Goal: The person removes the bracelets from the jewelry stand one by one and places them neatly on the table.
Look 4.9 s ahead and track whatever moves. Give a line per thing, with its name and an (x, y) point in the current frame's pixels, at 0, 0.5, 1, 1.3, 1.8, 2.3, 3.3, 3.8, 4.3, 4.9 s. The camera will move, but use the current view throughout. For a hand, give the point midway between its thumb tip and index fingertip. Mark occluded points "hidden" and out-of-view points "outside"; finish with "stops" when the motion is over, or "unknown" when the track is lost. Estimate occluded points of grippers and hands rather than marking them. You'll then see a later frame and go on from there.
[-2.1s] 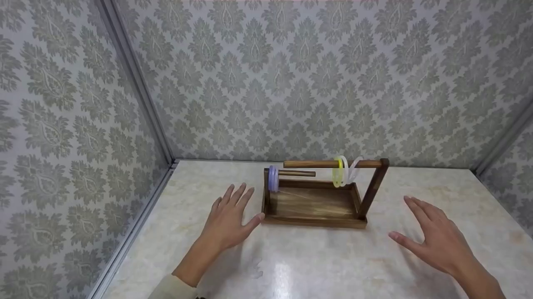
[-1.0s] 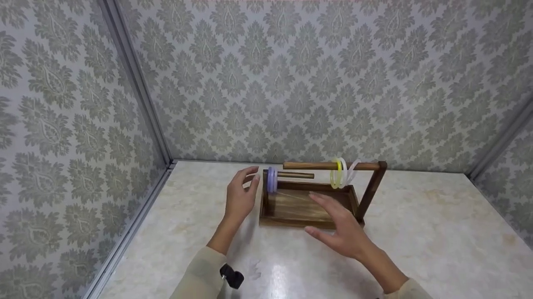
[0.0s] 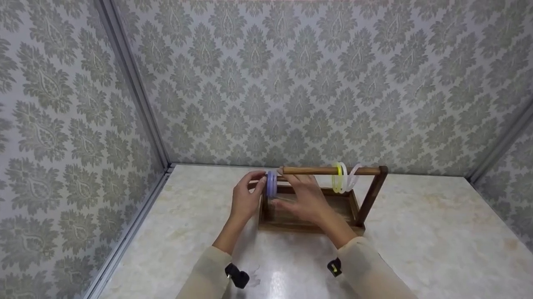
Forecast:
pale lilac bangle: (275, 184) (275, 184) (276, 183) (275, 184) (275, 183) (277, 184) (295, 186) (308, 186) (316, 190) (316, 204)
right hand: (271, 184) (269, 181) (267, 181) (267, 181) (268, 182) (270, 182) (288, 181) (301, 183) (310, 188) (309, 201)

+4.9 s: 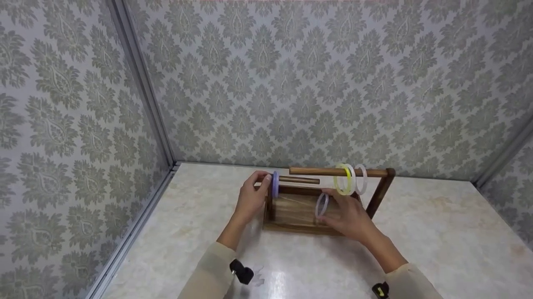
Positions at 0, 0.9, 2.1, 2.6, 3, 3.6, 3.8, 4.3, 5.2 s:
pale lilac bangle: (321, 205) (305, 232) (288, 254) (287, 259) (287, 261) (286, 266) stops
right hand: (314, 202) (302, 228) (282, 248) (279, 254) (281, 256) (282, 263) (281, 264) (281, 264) (285, 223)

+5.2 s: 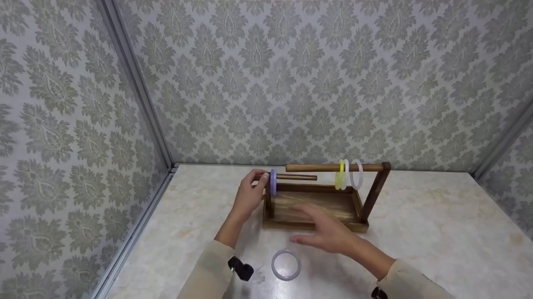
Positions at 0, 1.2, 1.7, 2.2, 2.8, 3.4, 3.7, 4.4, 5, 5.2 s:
lavender bangle: (275, 183) (275, 183) (275, 183) (275, 180) (276, 180) (276, 181) (276, 181) (284, 180) (293, 183) (296, 183)
right hand: (284, 221) (274, 185) (269, 178) (268, 177) (268, 178) (268, 179) (268, 179) (275, 178) (283, 182) (285, 180)

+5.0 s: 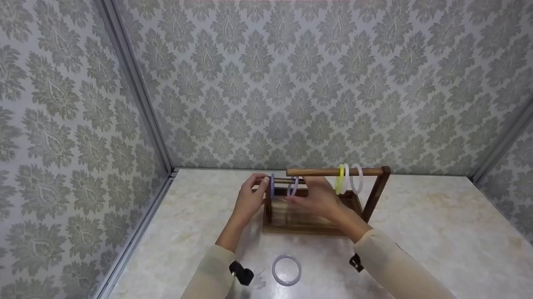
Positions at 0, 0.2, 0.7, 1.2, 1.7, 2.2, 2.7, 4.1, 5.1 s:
lavender bangle: (293, 187) (296, 187) (306, 187) (313, 188) (318, 192) (321, 207) (316, 226) (317, 262) (320, 269)
right hand: (283, 187) (285, 185) (297, 188) (303, 185) (310, 190) (313, 205) (307, 224) (310, 258) (313, 264)

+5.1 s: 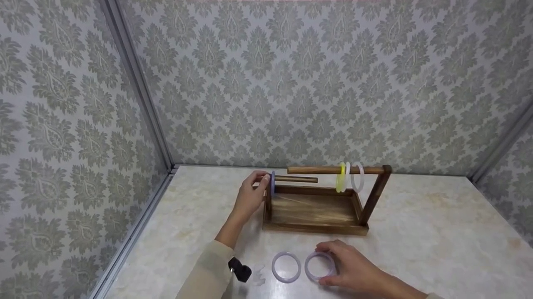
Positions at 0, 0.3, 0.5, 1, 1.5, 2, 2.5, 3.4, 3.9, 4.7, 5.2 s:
right hand: (312, 261) (311, 263) (311, 264) (310, 263) (310, 264) (310, 264) (307, 241) (276, 190) (268, 180) stops

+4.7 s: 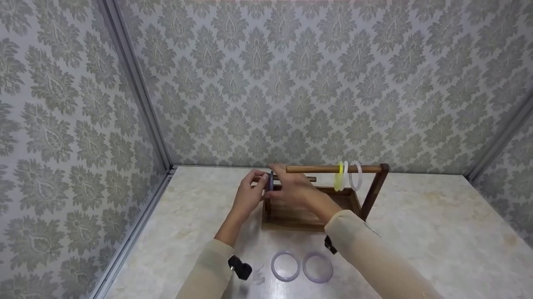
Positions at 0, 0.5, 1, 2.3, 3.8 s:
blue-violet bangle: (272, 182) (272, 182) (272, 183) (278, 181) (312, 185)
right hand: (263, 178) (264, 179) (263, 180) (270, 180) (305, 182)

